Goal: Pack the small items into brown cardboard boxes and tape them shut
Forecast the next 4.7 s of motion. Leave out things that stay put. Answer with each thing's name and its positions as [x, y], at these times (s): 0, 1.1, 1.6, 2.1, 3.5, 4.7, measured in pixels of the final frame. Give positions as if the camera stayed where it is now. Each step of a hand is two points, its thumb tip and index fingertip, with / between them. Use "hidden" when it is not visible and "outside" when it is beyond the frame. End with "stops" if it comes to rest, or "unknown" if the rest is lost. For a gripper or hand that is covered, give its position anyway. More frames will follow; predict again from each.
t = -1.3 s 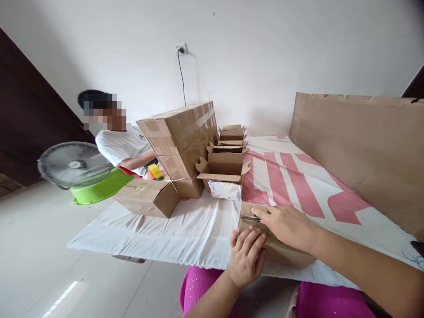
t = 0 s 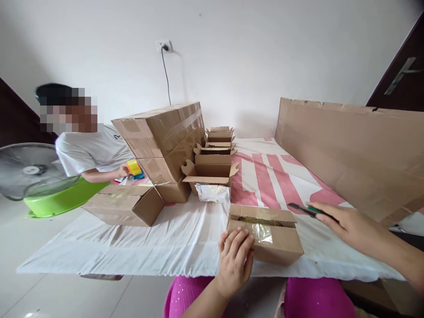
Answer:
green utility knife: [313, 212] hidden hidden hidden hidden [322, 251]
left hand: [247, 251]/[252, 239] [238, 224]/[234, 215] [238, 225]/[234, 215] [238, 225]/[234, 216] [242, 228]/[237, 218] [253, 222]/[255, 220]
right hand: [317, 215]/[307, 205] [270, 229]/[266, 234] [271, 238]/[269, 241] [270, 223]/[266, 230] [266, 226]/[264, 214] [264, 205]/[262, 211]

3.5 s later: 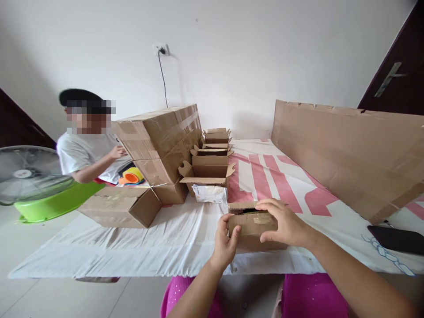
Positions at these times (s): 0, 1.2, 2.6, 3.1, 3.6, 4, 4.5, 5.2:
small brown cardboard box (snack carton): [257, 228] [263, 228] [269, 230] [273, 231] [270, 229] [263, 223] stops
left hand: [238, 226]/[233, 217] [248, 220]/[250, 219] [247, 221]/[251, 219] [249, 236]/[254, 229] [258, 242]/[260, 241] [257, 249]/[242, 231] [248, 253]/[233, 202] [244, 254]/[236, 219]
right hand: [261, 223]/[259, 212] [260, 203]/[257, 210] unknown

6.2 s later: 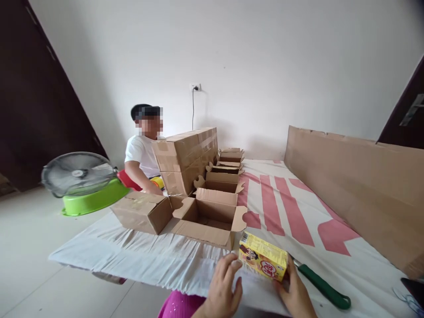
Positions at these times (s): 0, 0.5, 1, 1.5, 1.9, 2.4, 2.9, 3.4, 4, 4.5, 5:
small brown cardboard box (snack carton): [209, 220] [209, 220] [209, 220] [209, 220] [209, 220] [209, 220] [214, 218] [217, 199] [215, 194] stops
yellow snack box: [263, 257] [260, 255] [271, 228] [282, 205] [261, 271] [204, 256] [210, 241] [213, 219] [209, 213] stops
small brown taped cardboard box: [142, 213] [142, 213] [142, 213] [142, 213] [142, 213] [142, 213] [142, 213] [142, 213] [142, 213] [160, 223] [225, 248]
left hand: [232, 274]/[237, 259] [241, 266]/[239, 245] [258, 244]/[246, 224] unknown
right hand: [276, 274]/[285, 251] [275, 276]/[280, 255] [290, 246]/[291, 231] [290, 217]/[293, 211] [274, 287]/[279, 268] [226, 262]/[228, 255] [229, 264]/[227, 262] [229, 263]/[227, 263] [227, 263]/[227, 264] [226, 262]/[227, 263] [267, 251]/[264, 247]

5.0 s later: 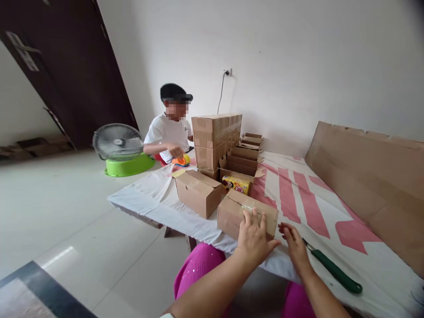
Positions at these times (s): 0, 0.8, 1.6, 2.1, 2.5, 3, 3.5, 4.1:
green utility knife: [333, 269] [277, 210] [288, 212] [274, 213] [270, 211] [298, 219] [290, 218] [295, 223]
small brown taped cardboard box: [247, 218] [269, 225] [270, 225] [273, 227] stops
left hand: [281, 241]/[263, 211] [253, 227]/[247, 214] [255, 226]/[248, 217] [249, 222]/[251, 220] [248, 222]/[250, 215] [247, 222]/[252, 210] [253, 222]/[247, 206] [253, 225]/[246, 206]
right hand: [286, 228]/[281, 225] [284, 214]/[276, 205] [294, 216]/[290, 217] [281, 216]/[272, 213] [278, 213]/[275, 216] [306, 220]/[294, 221] [294, 220]/[286, 218] [294, 250]/[293, 226]

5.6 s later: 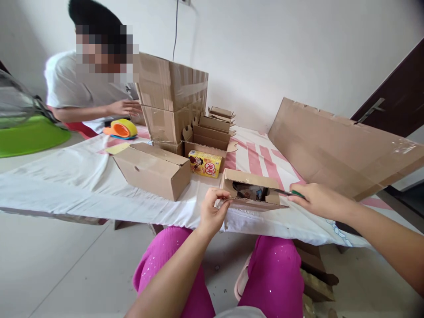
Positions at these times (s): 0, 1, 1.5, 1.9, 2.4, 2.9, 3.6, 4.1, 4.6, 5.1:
green utility knife: [295, 194] hidden hidden [295, 214] stops
left hand: [230, 199]/[230, 196] [218, 194]/[222, 188] [218, 193]/[222, 192] [221, 191]/[225, 190] [223, 191]/[226, 191] [221, 192]/[223, 190] [212, 186]/[216, 186] [250, 219]/[256, 217] [249, 214]/[256, 213] [251, 214]/[259, 214]
right hand: [289, 196]/[293, 200] [272, 197]/[272, 199] [269, 207]/[269, 205] [268, 207]/[270, 204] [269, 208]/[270, 203] [270, 208]/[271, 203] [270, 208]/[273, 201] [261, 220]/[262, 227] [352, 224]/[355, 224] [350, 238]/[350, 239]

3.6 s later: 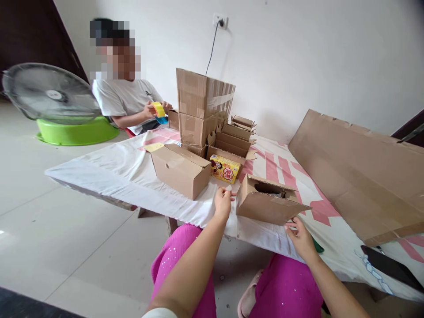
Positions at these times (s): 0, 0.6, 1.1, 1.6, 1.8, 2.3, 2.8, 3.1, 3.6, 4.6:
small clear blue-patterned packet: [376, 272] [376, 272] [378, 272] [372, 272] [376, 274] [372, 272] [369, 266] [362, 259] [363, 251] [265, 228]
left hand: [229, 191]/[232, 191] [265, 231]/[271, 231] [264, 226]/[272, 226] [266, 227]/[275, 228] [265, 226]/[273, 228] [264, 226]/[272, 227] [266, 227]/[273, 228] [266, 227]/[273, 228] [266, 228]/[273, 229] [269, 229]/[260, 222]
right hand: [286, 224]/[290, 217] [277, 234]/[278, 243] [393, 264]/[396, 265] [388, 282]/[388, 284] [388, 277]/[387, 278] [381, 276]/[381, 278] [377, 265]/[379, 265] [367, 258]/[368, 258] [365, 243]/[362, 244] [276, 233]/[277, 235]

